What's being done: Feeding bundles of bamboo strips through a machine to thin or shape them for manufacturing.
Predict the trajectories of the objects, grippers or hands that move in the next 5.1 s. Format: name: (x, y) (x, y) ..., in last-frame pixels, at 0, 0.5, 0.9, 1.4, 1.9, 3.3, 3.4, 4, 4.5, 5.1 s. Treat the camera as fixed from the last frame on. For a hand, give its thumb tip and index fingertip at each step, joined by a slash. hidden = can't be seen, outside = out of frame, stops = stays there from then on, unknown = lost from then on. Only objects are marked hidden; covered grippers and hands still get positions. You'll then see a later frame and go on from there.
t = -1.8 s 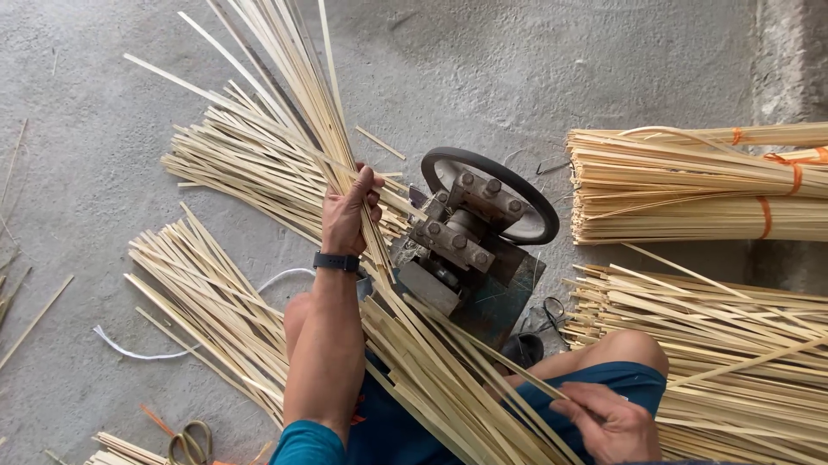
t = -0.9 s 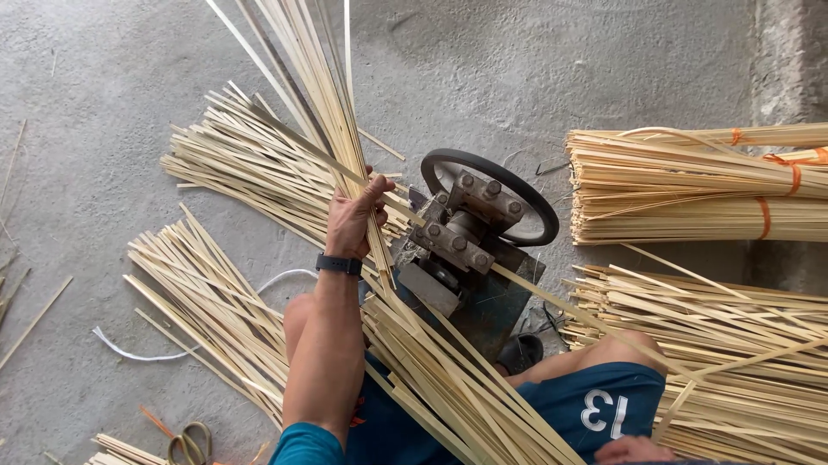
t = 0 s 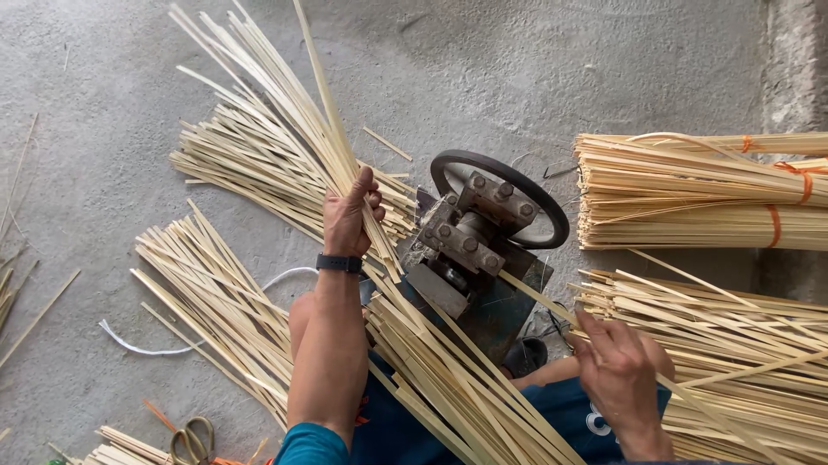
bunch of thinned bamboo strips: (305, 119) (327, 115) (310, 116) (301, 119) (327, 115) (315, 115) (306, 114) (308, 119) (320, 115) (282, 129)
single bamboo strip: (602, 338) (382, 179) (267, 128) hidden hidden hidden hidden hidden hidden hidden
single bamboo strip: hidden (504, 382) (594, 377) (579, 324) (342, 162) hidden hidden hidden hidden hidden
single bamboo strip: hidden hidden hidden hidden hidden (580, 381) (607, 373) (520, 290) (233, 103) hidden
left hand: (365, 171)/(366, 176) (382, 174)/(381, 175) (357, 169)/(361, 173) (365, 174)/(362, 175) (379, 175)/(381, 177) (364, 170)/(367, 172) (354, 167)/(359, 169) (369, 175)/(369, 176) (370, 171)/(370, 172) (335, 169)/(337, 173)
right hand: (568, 342)/(576, 318) (540, 409)/(542, 409) (649, 394)/(653, 402) (592, 361)/(604, 341) (568, 415)/(569, 410) (637, 404)/(636, 403) (670, 402)/(670, 407) (565, 390)/(568, 374) (533, 433)/(533, 429) (673, 397)/(677, 400)

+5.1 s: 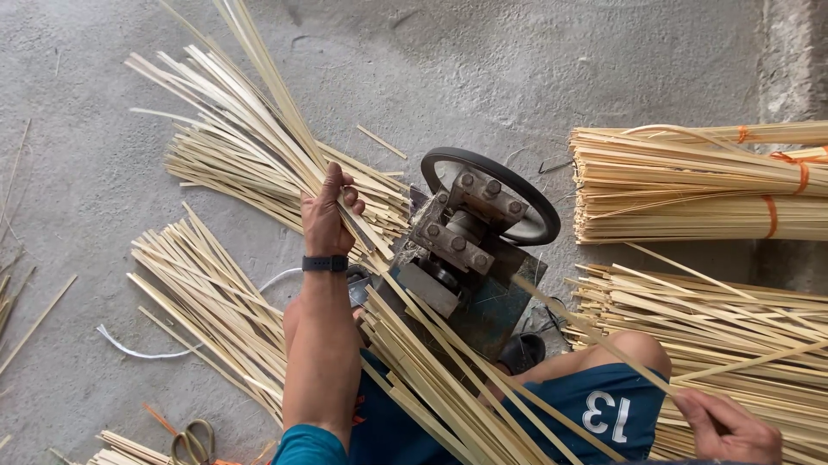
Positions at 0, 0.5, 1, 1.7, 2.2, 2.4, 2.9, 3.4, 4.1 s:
bunch of thinned bamboo strips: (278, 129) (321, 115) (325, 113) (299, 115) (320, 109) (303, 118) (284, 125) (310, 115) (289, 128)
single bamboo strip: (634, 364) (542, 299) (273, 109) hidden hidden hidden hidden hidden hidden
single bamboo strip: hidden hidden (588, 381) (554, 303) (270, 105) (249, 108) hidden hidden hidden
single bamboo strip: hidden hidden hidden hidden (589, 380) (624, 357) (526, 291) (236, 109) hidden
left hand: (331, 168)/(334, 172) (375, 180)/(366, 169) (371, 172)/(368, 164) (363, 173)/(358, 165) (369, 168)/(366, 160) (350, 164)/(355, 164) (348, 169)/(350, 169) (359, 170)/(360, 164) (348, 172)/(348, 171)
right hand: (675, 392)/(678, 396) (570, 367)/(574, 349) (631, 411)/(630, 402) (557, 369)/(562, 351) (638, 401)/(635, 396) (666, 385)/(667, 383) (547, 378)/(551, 365) (606, 415)/(606, 402) (703, 404)/(705, 405)

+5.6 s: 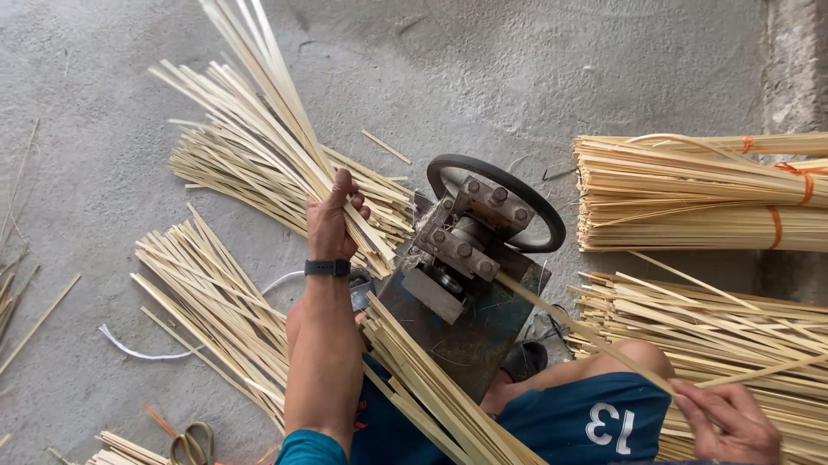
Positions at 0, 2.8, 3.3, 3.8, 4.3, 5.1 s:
bunch of thinned bamboo strips: (282, 129) (185, 319) (185, 319) (185, 319) (185, 319) hidden
single bamboo strip: hidden (663, 391) (593, 325) (369, 163) (291, 117) hidden
left hand: (339, 171)/(343, 177) (320, 227)/(292, 210) (395, 186)/(398, 175) (394, 180)/(404, 170) (361, 176)/(372, 164) (375, 177)/(389, 177)
right hand: (679, 400)/(677, 386) (704, 398)/(707, 389) (550, 320)/(553, 299) (549, 410)/(548, 403) (674, 378)/(677, 377) (564, 410)/(566, 402)

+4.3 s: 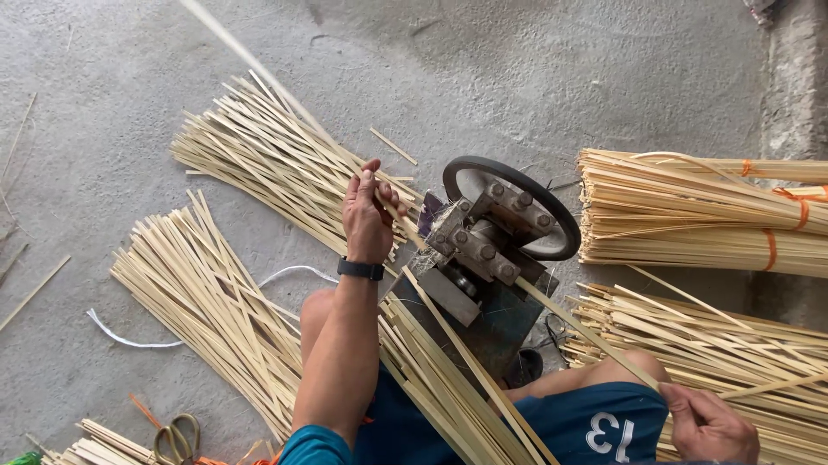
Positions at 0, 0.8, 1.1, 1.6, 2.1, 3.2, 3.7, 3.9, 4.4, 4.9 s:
small bunch of thinned bamboo strips: hidden (347, 127) (337, 119) (331, 126) (350, 123) (350, 125) (340, 120) (304, 122) (325, 122) (342, 120)
left hand: (367, 173)/(378, 161) (381, 175)/(394, 176) (373, 175)/(389, 176) (357, 174)/(378, 173) (386, 173)/(399, 183) (379, 174)/(395, 180) (372, 175)/(388, 177) (346, 171)/(369, 171) (358, 172)/(378, 172) (371, 169)/(387, 168)
right hand: (662, 386)/(664, 386) (552, 415)/(554, 407) (568, 411)/(569, 400) (618, 363)/(620, 358) (552, 414)/(554, 401) unknown

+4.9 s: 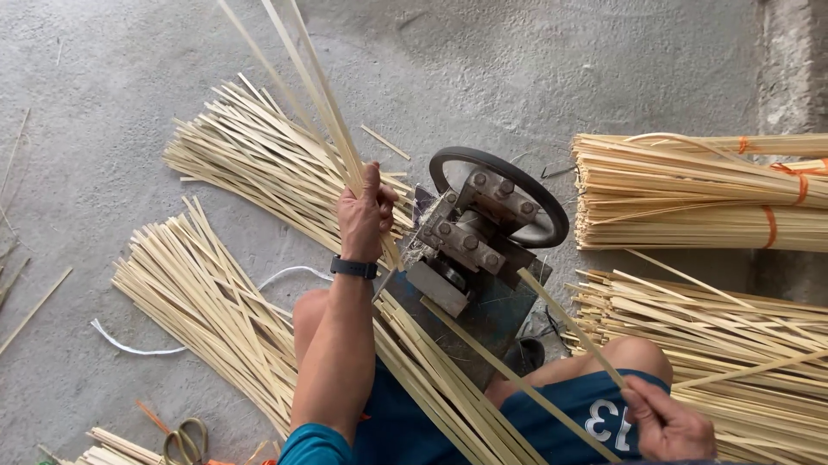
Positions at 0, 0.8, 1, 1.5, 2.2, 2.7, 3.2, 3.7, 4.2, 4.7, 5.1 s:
small bunch of thinned bamboo strips: (334, 123) (342, 125) (335, 127) (291, 130) (336, 124) (294, 129) (343, 128) (330, 126) (299, 127) (319, 129) (339, 126)
bundle of raw bamboo strips: (455, 398) (455, 398) (455, 398) (455, 398) (455, 398) (455, 398) (459, 408) (538, 377) stops
left hand: (364, 169)/(380, 168) (380, 177)/(394, 184) (375, 175)/(389, 180) (331, 174)/(353, 179) (375, 171)/(386, 177) (332, 172)/(353, 177) (375, 171)/(387, 179) (368, 170)/(378, 176) (343, 168)/(361, 169) (366, 176)/(371, 179) (377, 175)/(385, 178)
right hand: (628, 391)/(631, 379) (544, 408)/(550, 399) (598, 399)/(591, 388) (592, 355)/(597, 338) (606, 408)/(606, 395) (627, 373)/(626, 366) (485, 442)/(488, 405) (525, 387)/(524, 344) (622, 390)/(618, 386) (568, 354)/(574, 333) (559, 380)/(561, 370)

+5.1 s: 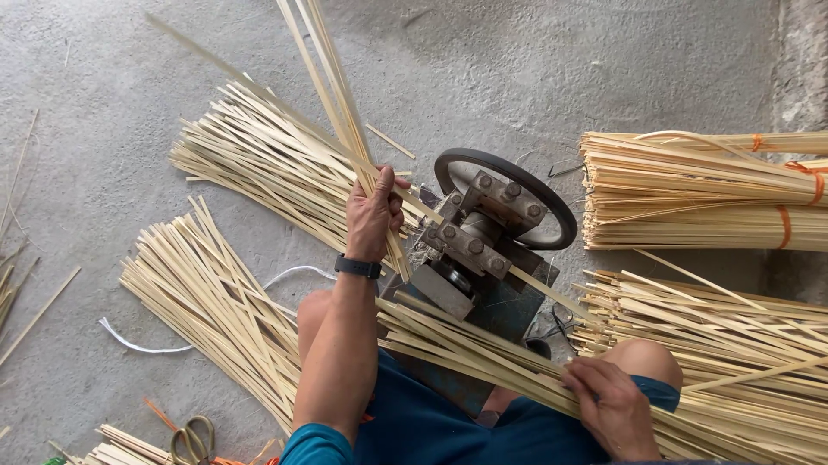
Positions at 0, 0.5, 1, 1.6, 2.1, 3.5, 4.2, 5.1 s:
small bunch of thinned bamboo strips: (347, 123) (313, 125) (339, 125) (342, 124) (283, 122) (331, 122) (297, 121) (282, 125)
left hand: (384, 172)/(392, 174) (352, 167)/(369, 168) (377, 171)/(385, 175) (381, 169)/(387, 173) (339, 168)/(356, 169) (382, 169)/(397, 183) (358, 171)/(365, 178) (335, 169)/(354, 173)
right hand: (568, 379)/(570, 369) (695, 400)/(699, 393) (563, 371)/(567, 350) (603, 400)/(609, 398) (736, 413)/(743, 417) (619, 397)/(622, 391) (621, 370)/(633, 350) (719, 404)/(721, 403)

